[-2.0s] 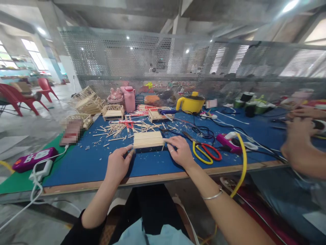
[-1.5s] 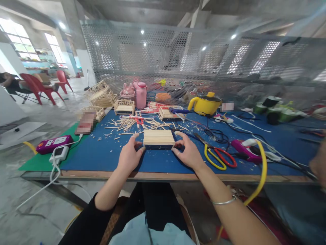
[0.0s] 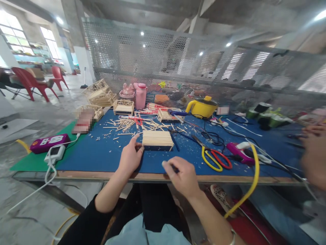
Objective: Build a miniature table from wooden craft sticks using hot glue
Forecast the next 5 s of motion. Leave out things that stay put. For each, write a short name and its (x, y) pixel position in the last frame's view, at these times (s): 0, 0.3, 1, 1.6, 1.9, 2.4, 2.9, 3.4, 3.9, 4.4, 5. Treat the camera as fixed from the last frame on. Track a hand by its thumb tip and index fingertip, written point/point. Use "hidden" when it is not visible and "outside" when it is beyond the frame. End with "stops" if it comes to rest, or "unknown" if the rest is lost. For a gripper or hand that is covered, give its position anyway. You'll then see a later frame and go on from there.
left hand: (142, 148)/(139, 135) (143, 146)/(141, 140) (143, 145)/(144, 143) (138, 150)/(137, 137) (139, 148)/(140, 138) (142, 147)/(144, 141) (138, 148)/(138, 139) (143, 150)/(144, 150) (149, 163)/(150, 160) (139, 145)/(142, 136) (148, 151)/(151, 143)
right hand: (164, 162)/(167, 170) (174, 149)/(173, 141) (174, 149)/(172, 141) (182, 156)/(178, 140) (178, 153)/(175, 141) (178, 152)/(174, 140) (170, 153)/(173, 150) (172, 150)/(171, 151) (170, 142)/(169, 142) (156, 154)/(157, 155) (169, 155)/(167, 152)

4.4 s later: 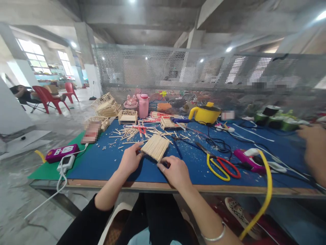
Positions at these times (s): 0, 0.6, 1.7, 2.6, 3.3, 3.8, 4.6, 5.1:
miniature wooden stick table: (155, 148) (161, 148) (164, 148) (167, 147) (159, 151) stops
left hand: (143, 153)/(145, 143) (151, 159)/(153, 151) (165, 136)/(166, 131) (155, 138)/(156, 134) (144, 138)/(142, 139) (147, 137)/(145, 137) (157, 130)/(155, 134) (186, 162)/(174, 176)
right hand: (159, 162)/(161, 163) (172, 162)/(170, 160) (177, 158)/(178, 154) (178, 159)/(183, 148) (181, 139)/(180, 143) (184, 137)/(191, 144) (181, 136)/(171, 136) (210, 134)/(194, 129)

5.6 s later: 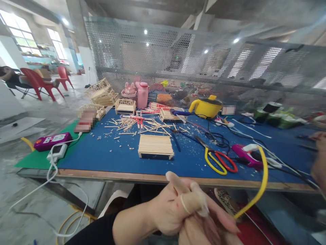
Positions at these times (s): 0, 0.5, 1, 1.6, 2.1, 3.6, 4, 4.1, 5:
left hand: (205, 192)/(224, 228) (132, 117)/(133, 117) (133, 112)/(129, 126) (157, 124)/(150, 114) (137, 117)/(136, 119) (149, 135)/(143, 134) (135, 123)/(133, 125) (126, 118)/(125, 119) (137, 128)/(138, 130)

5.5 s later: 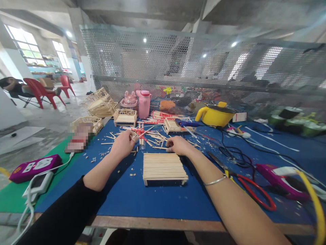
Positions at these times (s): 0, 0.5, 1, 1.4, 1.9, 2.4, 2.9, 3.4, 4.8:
thin wooden stick: hidden hidden hidden hidden hidden (167, 134) (182, 123) (177, 161) (159, 188)
left hand: (137, 138)/(135, 138) (122, 135)/(122, 135) (124, 133)/(124, 132) (121, 128)/(121, 124) (150, 155)/(151, 157) (160, 159)/(162, 163) (143, 142)/(144, 140) (150, 167)/(149, 166) (144, 179)/(144, 167)
right hand: (168, 152)/(167, 149) (171, 149)/(170, 150) (168, 152)/(169, 151) (170, 139)/(170, 142) (171, 137)/(171, 140) (174, 138)/(172, 142) (184, 134)/(182, 139) (179, 172)/(176, 175) (176, 199)/(172, 201)

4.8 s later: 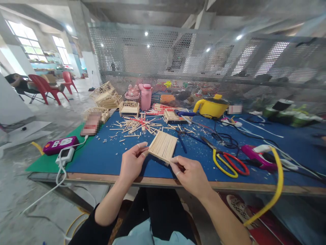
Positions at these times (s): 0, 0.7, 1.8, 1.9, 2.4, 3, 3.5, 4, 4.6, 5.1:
thin wooden stick: (159, 157) (162, 157) (163, 157) (162, 157) (163, 157) (163, 157) (162, 156) (164, 157) (172, 158) (171, 146)
left hand: (147, 151)/(147, 144) (151, 152)/(154, 149) (152, 152)/(153, 148) (151, 152)/(153, 148) (150, 152)/(153, 149) (150, 152)/(154, 149) (151, 152)/(152, 147) (153, 152)/(157, 150) (166, 162)/(172, 161) (169, 148)/(170, 153)
right hand: (172, 163)/(168, 165) (172, 161)/(170, 164) (175, 160)/(173, 163) (175, 160)/(173, 164) (174, 161)/(171, 159) (176, 161)/(172, 161) (176, 160)/(172, 160) (176, 160)/(172, 160) (178, 161)/(172, 159) (188, 144)/(191, 150)

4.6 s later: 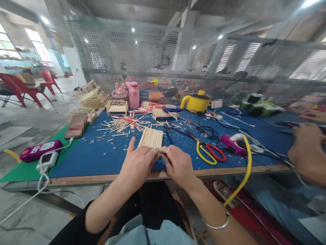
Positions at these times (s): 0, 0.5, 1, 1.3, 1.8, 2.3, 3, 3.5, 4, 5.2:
thin wooden stick: (157, 152) (156, 140) (160, 119) (177, 136) (187, 161) (168, 142) (170, 145) (167, 144) (160, 151) (148, 150)
blue-handled cutting pliers: (169, 130) (169, 130) (178, 127) (191, 119) (196, 142) (181, 152) (178, 154) (174, 149) (187, 141) (167, 137)
left hand: (152, 156)/(158, 154) (154, 142)/(156, 146) (163, 119)/(164, 124) (178, 135)/(179, 141) (187, 161)/(193, 168) (170, 144)/(170, 153) (171, 147)/(166, 160) (168, 145)/(165, 158) (162, 148)/(162, 159) (137, 147)/(139, 141)
right hand: (162, 153)/(158, 153) (173, 137)/(176, 143) (189, 133)/(187, 134) (211, 142)/(202, 146) (187, 171)/(179, 136) (192, 172)/(177, 143) (186, 170)/(174, 146) (186, 162)/(174, 142) (188, 162)/(175, 150) (160, 151)/(156, 151)

